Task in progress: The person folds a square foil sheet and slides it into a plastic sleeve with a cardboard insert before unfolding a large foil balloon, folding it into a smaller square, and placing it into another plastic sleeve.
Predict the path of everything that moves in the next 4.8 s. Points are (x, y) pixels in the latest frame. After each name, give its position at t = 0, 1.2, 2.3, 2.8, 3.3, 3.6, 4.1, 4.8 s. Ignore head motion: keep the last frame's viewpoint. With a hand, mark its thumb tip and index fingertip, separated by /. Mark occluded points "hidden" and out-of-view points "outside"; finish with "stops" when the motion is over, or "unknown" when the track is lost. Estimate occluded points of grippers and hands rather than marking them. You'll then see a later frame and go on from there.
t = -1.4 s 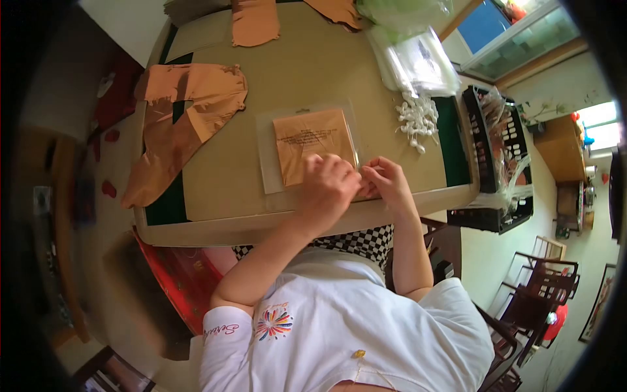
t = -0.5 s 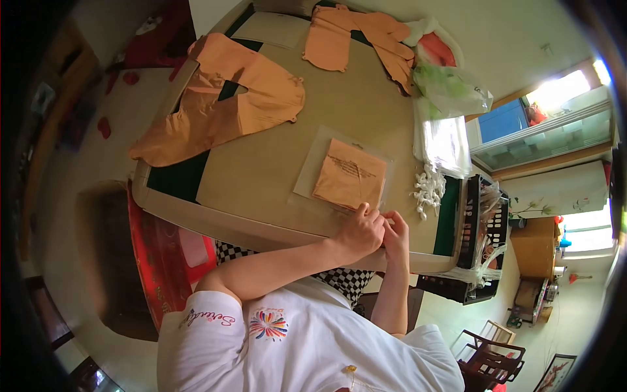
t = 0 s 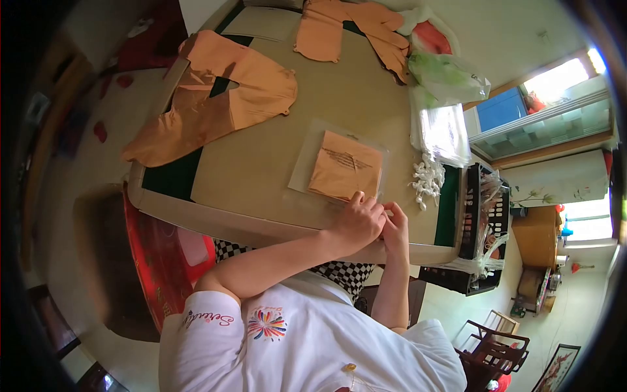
clear plastic sleeve with folded copper foil and card: (342, 166) (343, 163) (342, 170) (341, 178) stops
left hand: (375, 225)/(372, 220) (373, 222)/(368, 219) (137, 90)/(135, 88) (305, 236)/(317, 205) (306, 227)/(314, 204) (304, 209)/(304, 206) (305, 202)/(306, 199) (287, 194)/(293, 185)
right hand: (379, 206)/(378, 210) (378, 208)/(377, 211) (379, 209)/(383, 197) (373, 231)/(371, 216) (378, 220)/(382, 216) (374, 216)/(377, 211) (374, 208)/(377, 205) (386, 213)/(384, 200)

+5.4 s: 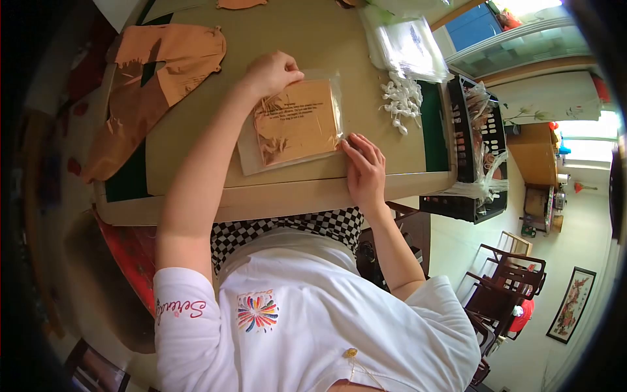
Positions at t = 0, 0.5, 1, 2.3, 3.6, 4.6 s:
clear plastic sleeve with folded copper foil and card: (293, 122) (75, 201) (102, 283) hidden hidden hidden
left hand: (299, 74)/(292, 75) (50, 198)/(52, 183) (86, 296)/(87, 290) (123, 269)/(124, 265) (126, 242)/(124, 236) (217, 65)/(220, 60)
right hand: (354, 159)/(347, 141) (341, 146)/(335, 140) (341, 144)/(333, 140) (341, 146)/(331, 142) (346, 140)/(339, 135) (310, 65)/(302, 60)

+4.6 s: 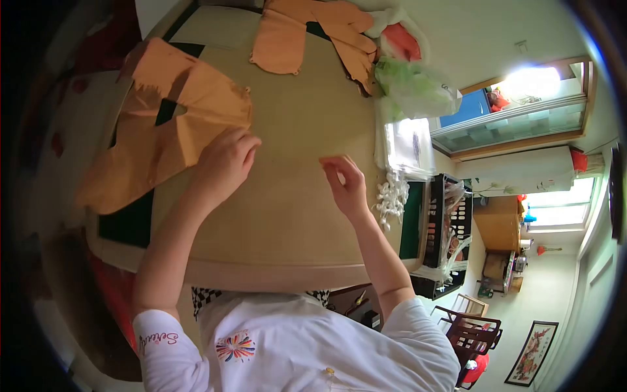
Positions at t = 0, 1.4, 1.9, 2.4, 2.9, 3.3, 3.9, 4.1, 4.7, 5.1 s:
copper foil letter A balloon: (181, 127) (181, 127) (181, 133) (181, 113) (57, 116) (226, 109) (290, 166) (304, 163) (310, 164) (316, 163)
copper foil letter balloon with rounded end: (280, 39) (286, 25) (281, 44) stops
left hand: (249, 148)/(253, 143) (273, 37)/(273, 27) (225, 147)/(225, 134) (201, 104)/(197, 109) unknown
right hand: (328, 166)/(323, 160) (295, 54)/(291, 40) (298, 89)/(286, 70) (247, 137)/(238, 122) (246, 137)/(237, 123) (315, 109)/(308, 98) (316, 182)/(317, 158) (335, 184)/(336, 162) (357, 147)/(358, 128) (362, 78)/(363, 78)

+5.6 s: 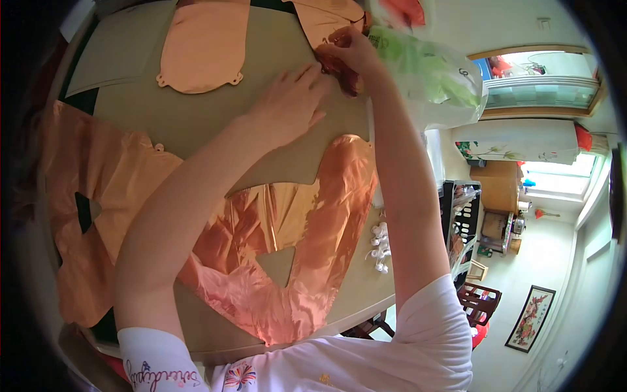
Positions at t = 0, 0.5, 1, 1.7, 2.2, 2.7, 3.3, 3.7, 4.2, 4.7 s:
copper foil letter A balloon: (284, 235) (284, 235) (284, 235) (284, 235) (284, 235) (246, 243) (209, 227) (202, 225) (191, 229) (191, 229)
copper foil letter balloon with valve tab: (331, 24) (332, 29) (410, 9) (510, 16) (538, 114) (321, 248) (291, 253) (286, 241) (285, 228) (278, 227)
left hand: (317, 112)/(323, 79) (328, 85)/(323, 53) (328, 84)/(323, 56) (328, 84)/(324, 54) (320, 70)/(319, 46) (244, 290)/(243, 265) (231, 279)/(231, 259) (234, 277)/(235, 258) (254, 289)/(263, 276) (252, 286)/(254, 267)
right hand: (324, 44)/(333, 39) (345, 18)/(351, 18) outside (545, 16)/(540, 7) (564, 173)/(576, 161) (288, 323)/(296, 319) (287, 258)/(278, 236) (301, 242)/(303, 219) (321, 230)/(325, 208) (301, 247)/(304, 224)

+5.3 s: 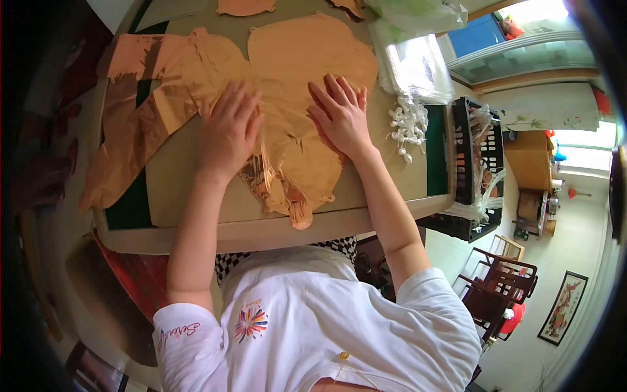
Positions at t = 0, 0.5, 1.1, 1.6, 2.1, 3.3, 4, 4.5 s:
copper foil letter balloon with rounded end: (246, 7) (246, 7) (246, 7) (246, 7) (246, 7) outside stops
left hand: (261, 119)/(260, 93) (289, 150)/(295, 128) (291, 153)/(298, 126) (294, 156)/(301, 129) (296, 169)/(301, 139) (238, 7)/(237, 5) (245, 15)/(246, 8) (237, 0)/(233, 1)
right hand: (311, 112)/(314, 86) (318, 105)/(322, 82) (347, 97)/(356, 76) unknown

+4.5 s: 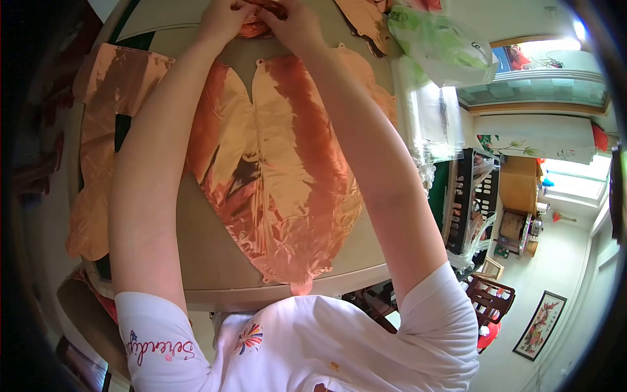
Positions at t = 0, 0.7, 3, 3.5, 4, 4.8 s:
copper foil letter balloon with rounded end: (263, 10) (260, 9) hidden hidden outside (556, 366)

